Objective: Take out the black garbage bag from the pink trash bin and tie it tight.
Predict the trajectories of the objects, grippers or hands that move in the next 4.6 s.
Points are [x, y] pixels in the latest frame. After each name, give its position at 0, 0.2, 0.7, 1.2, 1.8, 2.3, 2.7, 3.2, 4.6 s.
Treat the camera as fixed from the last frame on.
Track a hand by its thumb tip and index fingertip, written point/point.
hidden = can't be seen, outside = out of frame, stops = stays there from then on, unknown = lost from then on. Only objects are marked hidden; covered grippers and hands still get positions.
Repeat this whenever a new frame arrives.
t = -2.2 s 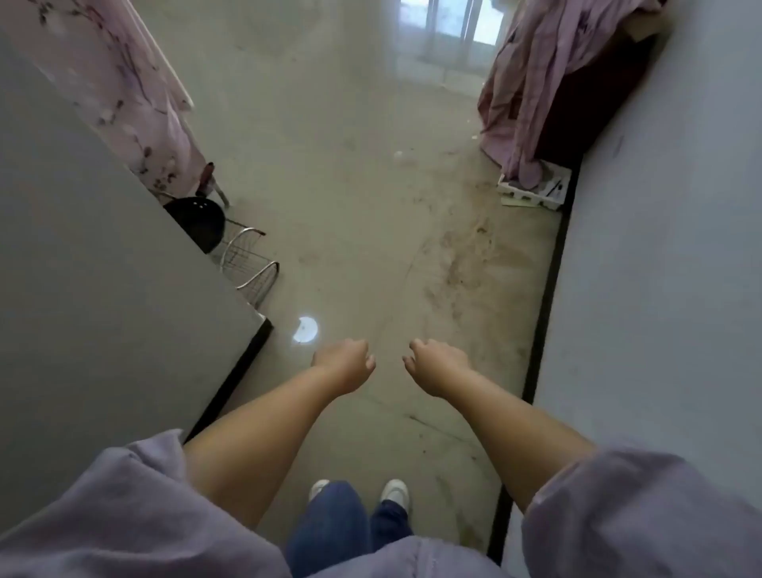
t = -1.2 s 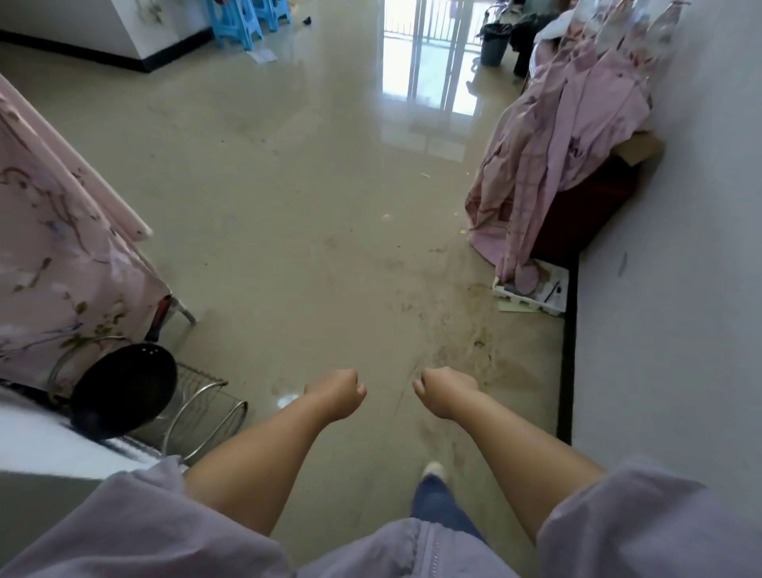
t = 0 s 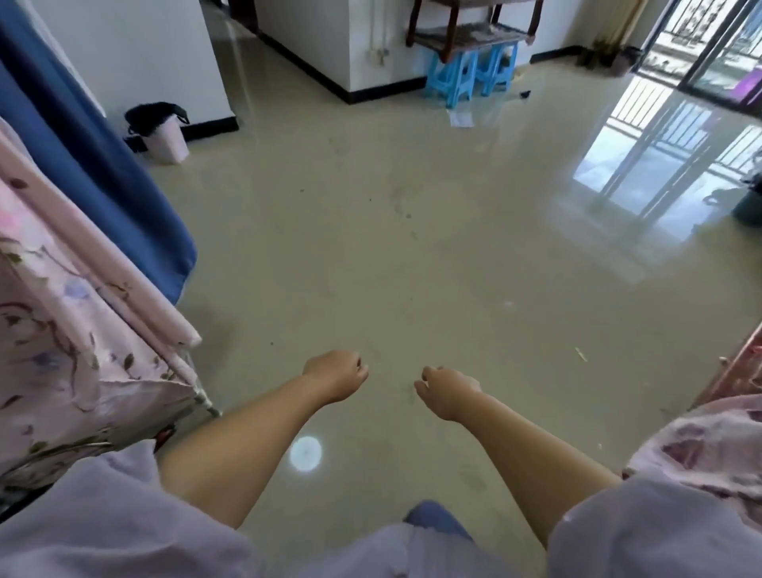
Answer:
left hand: [363, 360]/[352, 373] [358, 289]/[346, 306] [300, 198]/[297, 209] [247, 131]/[244, 145] [218, 77]/[219, 88] [168, 50]/[168, 60] [152, 49]/[151, 53] [148, 74]/[150, 82] [142, 123]/[146, 128]
right hand: [418, 378]/[426, 378] [402, 303]/[409, 306] [340, 190]/[347, 197] [280, 128]/[288, 138] [248, 76]/[255, 84] [198, 54]/[205, 63] [176, 45]/[183, 54] [169, 69]/[175, 76] [180, 112]/[181, 117]

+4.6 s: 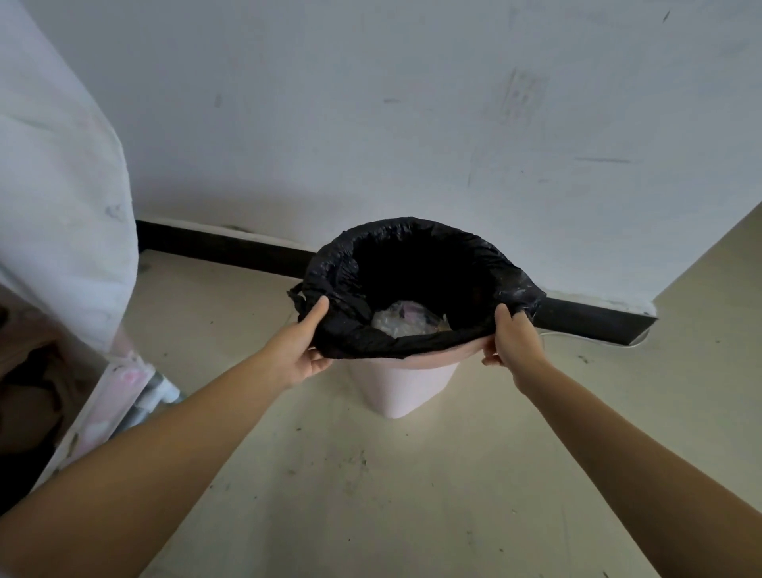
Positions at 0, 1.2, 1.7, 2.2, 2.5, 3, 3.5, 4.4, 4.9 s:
black garbage bag: [411, 290] [404, 320] [413, 329] [411, 338] [424, 332] [423, 332] [487, 214] [495, 443] [504, 431]
pink trash bin: [405, 372] [405, 372] [405, 372] [405, 372] [405, 372] [412, 357] [402, 345] [378, 302] [378, 302]
left hand: [333, 301]/[339, 318] [350, 274]/[370, 299] [396, 287]/[402, 283] [402, 282]/[388, 278] [398, 298]/[413, 303] [334, 313]/[312, 293] [338, 308]/[327, 299] [396, 295]/[380, 242] [463, 288]/[471, 300]
right hand: [499, 308]/[491, 318] [453, 310]/[420, 302] [419, 313]/[392, 275] [423, 326]/[402, 329] [442, 306]/[436, 266] [441, 270]/[431, 260] [597, 106]/[604, 85] [507, 359]/[500, 357] [542, 338]/[540, 336]

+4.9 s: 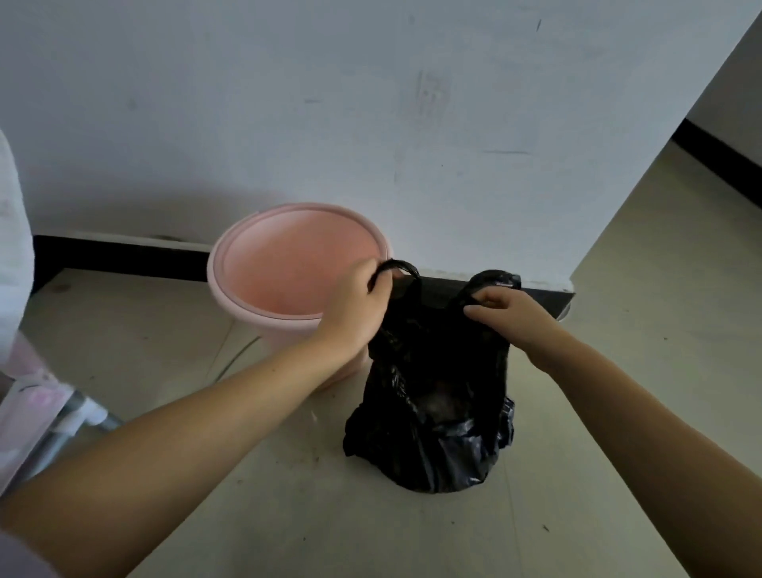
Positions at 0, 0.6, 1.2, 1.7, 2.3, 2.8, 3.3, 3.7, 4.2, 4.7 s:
black garbage bag: [435, 399] [437, 371] [429, 397] [426, 393] [425, 412] [418, 401] [415, 424] [432, 419] [428, 440] [408, 440]
left hand: [385, 269]/[394, 281] [350, 227]/[369, 221] [444, 282]/[464, 284] [417, 321]/[441, 304] [408, 327]/[424, 315] [365, 346]/[362, 355] [283, 402]/[280, 409] [392, 367]/[397, 367] [443, 379]/[441, 376] [424, 368]/[406, 382]
right hand: [462, 310]/[461, 310] [526, 216]/[528, 228] [402, 308]/[421, 320] [426, 281]/[443, 316] [420, 332]/[395, 328] [494, 299]/[482, 310] [548, 413]/[538, 417] [528, 298]/[524, 303] [421, 367]/[429, 381] [440, 368]/[446, 373]

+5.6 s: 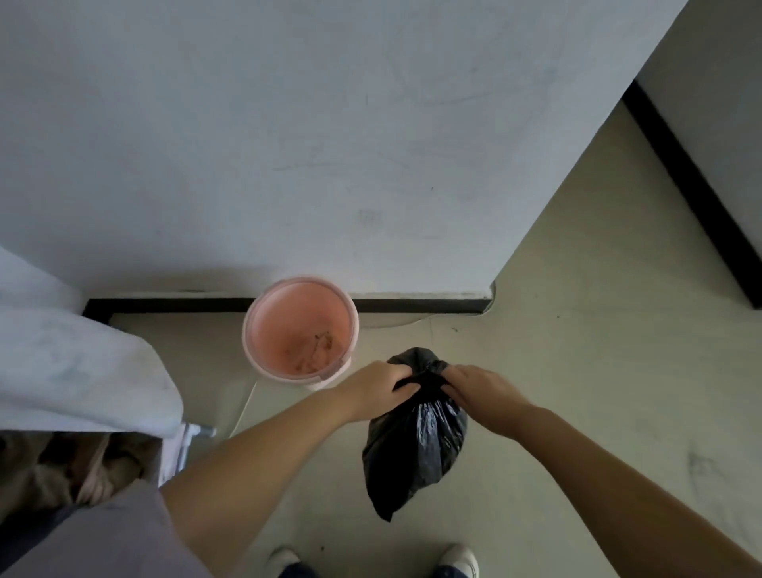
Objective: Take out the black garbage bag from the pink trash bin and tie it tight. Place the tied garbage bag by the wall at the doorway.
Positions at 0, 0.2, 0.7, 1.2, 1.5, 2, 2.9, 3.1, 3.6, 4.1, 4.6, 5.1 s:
black garbage bag: [413, 435] [412, 434] [341, 500] outside hidden hidden hidden hidden hidden hidden hidden hidden
left hand: [417, 382]/[402, 393] [421, 383]/[403, 397] [300, 453]/[277, 489] unknown
right hand: [441, 381]/[442, 377] [455, 378]/[457, 375] [359, 412]/[375, 399] unknown

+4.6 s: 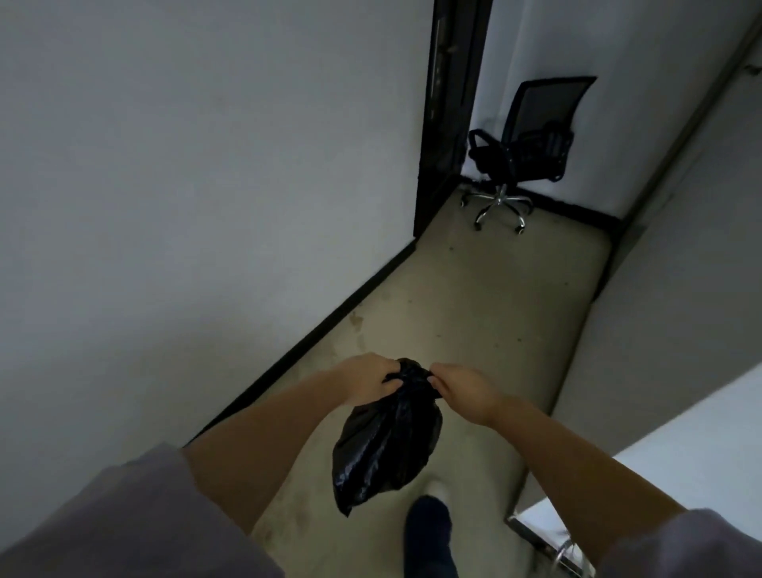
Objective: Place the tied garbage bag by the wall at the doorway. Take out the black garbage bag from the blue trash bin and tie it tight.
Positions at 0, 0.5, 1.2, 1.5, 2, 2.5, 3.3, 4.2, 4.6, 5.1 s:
black garbage bag: [388, 439] [449, 284] [430, 206] [421, 212] [402, 246] [400, 261] [395, 191] hidden hidden hidden
left hand: [399, 379]/[389, 384] [444, 248]/[436, 255] [425, 187]/[422, 191] [406, 196]/[404, 202] [373, 207]/[377, 203] unknown
right hand: [430, 374]/[438, 383] [464, 246]/[467, 254] [440, 183]/[443, 192] [417, 196]/[422, 196] [404, 233]/[408, 236] [407, 249]/[407, 249] [362, 172]/[369, 173] [331, 252]/[329, 259] [346, 330]/[344, 333] [314, 463]/[309, 460]

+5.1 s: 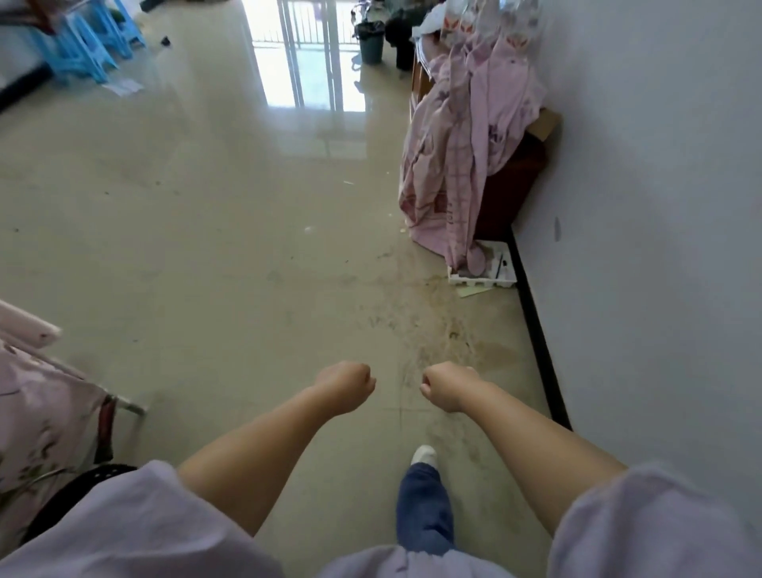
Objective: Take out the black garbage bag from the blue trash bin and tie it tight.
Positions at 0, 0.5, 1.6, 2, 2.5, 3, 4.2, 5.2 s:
left hand: [371, 374]/[360, 384] [358, 246]/[352, 259] [292, 81]/[288, 94] [273, 59]/[269, 69] [287, 22]/[283, 30] outside/[293, 2] outside outside
right hand: [422, 380]/[431, 388] [403, 245]/[411, 254] [332, 89]/[337, 97] [304, 62]/[311, 70] [307, 27]/[313, 35] outside/[320, 5] outside outside

